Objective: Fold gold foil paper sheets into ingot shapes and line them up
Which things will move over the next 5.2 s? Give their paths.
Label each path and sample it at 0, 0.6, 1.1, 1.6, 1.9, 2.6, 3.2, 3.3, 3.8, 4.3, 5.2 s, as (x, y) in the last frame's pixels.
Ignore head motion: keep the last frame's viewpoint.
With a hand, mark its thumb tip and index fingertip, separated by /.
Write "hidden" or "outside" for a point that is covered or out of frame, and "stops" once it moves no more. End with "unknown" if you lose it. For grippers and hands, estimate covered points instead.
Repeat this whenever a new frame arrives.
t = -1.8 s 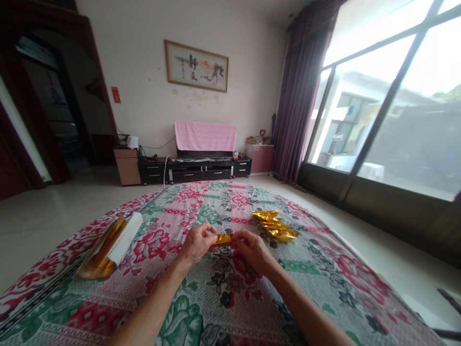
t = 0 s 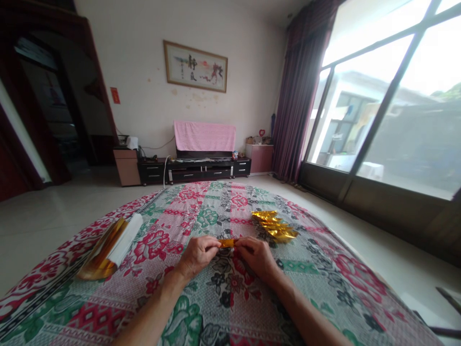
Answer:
left hand: (216, 248)/(223, 247) (218, 245)/(225, 245) (222, 244)/(227, 236) (222, 239)/(225, 233) (222, 243)/(226, 237) (219, 245)/(224, 237) (222, 246)/(227, 239) stops
right hand: (240, 247)/(234, 247) (238, 242)/(234, 237) (236, 243)/(229, 239) (239, 240)/(231, 237) (239, 243)/(229, 242) stops

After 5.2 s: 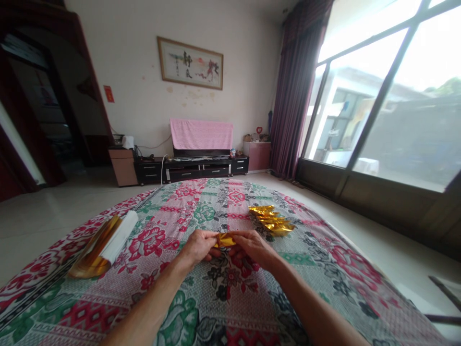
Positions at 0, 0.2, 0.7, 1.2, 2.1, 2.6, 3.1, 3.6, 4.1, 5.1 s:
gold foil ingot: (225, 240) (225, 240) (226, 240) (225, 240) (225, 236) (225, 236) (234, 240) (264, 243) (286, 239) (283, 236)
left hand: (221, 239)/(225, 234) (220, 240)/(224, 234) (220, 240)/(224, 234) (221, 238)/(224, 233) (215, 229)/(217, 240) (217, 231)/(217, 240) (227, 232)/(227, 243) (249, 250)/(253, 244) (275, 241)/(278, 242) (276, 241)/(277, 234)
right hand: (233, 237)/(223, 236) (232, 236)/(223, 236) (233, 237)/(223, 237) (233, 234)/(226, 233) (238, 227)/(233, 239) (239, 228)/(235, 238) (247, 232)/(246, 238) (278, 237)/(275, 243) (298, 237)/(294, 240) (299, 234)/(294, 238)

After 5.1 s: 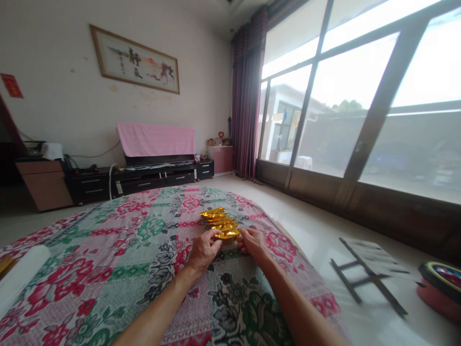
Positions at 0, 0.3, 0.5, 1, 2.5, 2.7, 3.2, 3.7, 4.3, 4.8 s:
gold foil sheet: hidden hidden hidden hidden hidden hidden (12, 278) (113, 264) (138, 269) (140, 274)
left hand: (220, 241)/(222, 234) (217, 241)/(219, 230) (212, 240)/(213, 231) (152, 251)/(162, 245) outside/(7, 280) outside/(9, 274) (6, 280)/(11, 269) (117, 282)/(130, 282) (118, 295)/(129, 293) (119, 297)/(131, 295)
right hand: (240, 229)/(237, 234) (241, 229)/(238, 234) (248, 223)/(244, 226) (175, 252)/(168, 250) (110, 278)/(98, 282) (109, 279)/(99, 284) (110, 279)/(99, 283) (150, 242)/(159, 228) (172, 264)/(155, 267) (160, 253)/(162, 267)

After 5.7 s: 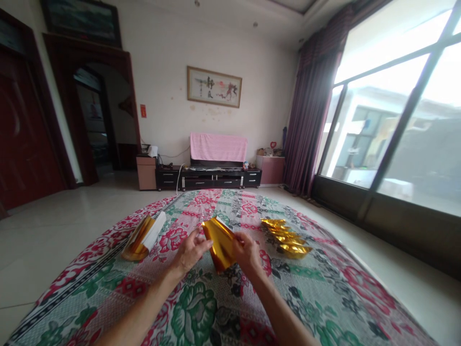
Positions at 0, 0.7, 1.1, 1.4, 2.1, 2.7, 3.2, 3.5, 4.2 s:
gold foil sheet: (220, 243) (220, 247) (217, 248) (217, 247) (217, 245) (218, 244) (218, 246) (218, 242) (218, 230)
right hand: (235, 241)/(230, 238) (236, 239)/(238, 231) (231, 245)/(227, 239) (231, 246)/(228, 235) (231, 246)/(229, 232) (232, 245)/(230, 238) (233, 244)/(230, 239) (235, 241)/(231, 238) (232, 240)/(230, 233)

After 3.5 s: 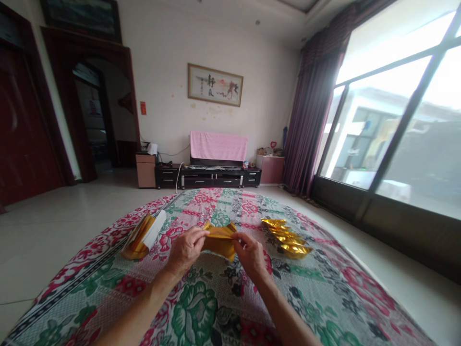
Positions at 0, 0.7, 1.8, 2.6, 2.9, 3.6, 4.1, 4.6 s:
gold foil sheet: (219, 241) (219, 230) (215, 238) (218, 244) (218, 246) stops
left hand: (203, 237)/(210, 234) (207, 236)/(208, 228) (208, 234)/(201, 219) (205, 235)/(204, 233) (204, 237)/(204, 237) stops
right hand: (236, 241)/(232, 238) (233, 239)/(231, 233) (230, 238)/(239, 223) (235, 238)/(230, 241) (234, 239)/(234, 250) (234, 242)/(232, 242) stops

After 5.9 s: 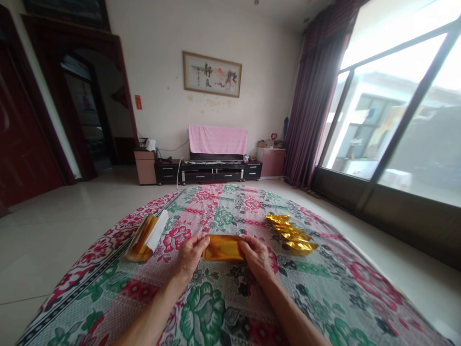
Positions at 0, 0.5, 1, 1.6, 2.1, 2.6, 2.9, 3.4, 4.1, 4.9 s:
gold foil sheet: (223, 248) (223, 249) (226, 253) (225, 256) stops
left hand: (210, 239)/(210, 239) (209, 239)/(209, 245) (210, 244)/(211, 249) (210, 247)/(210, 253) (209, 248)/(211, 243) (212, 248)/(213, 250) (217, 251)/(214, 252) (224, 261)/(216, 252) (224, 261)/(215, 254) (218, 264)/(214, 254)
right hand: (241, 241)/(238, 245) (242, 243)/(239, 240) (244, 246)/(241, 238) (243, 249)/(240, 240) (236, 252)/(233, 249) (237, 256)/(233, 256) (237, 258)/(233, 256) (234, 263)/(234, 256) (241, 258)/(232, 258) (238, 265)/(234, 257)

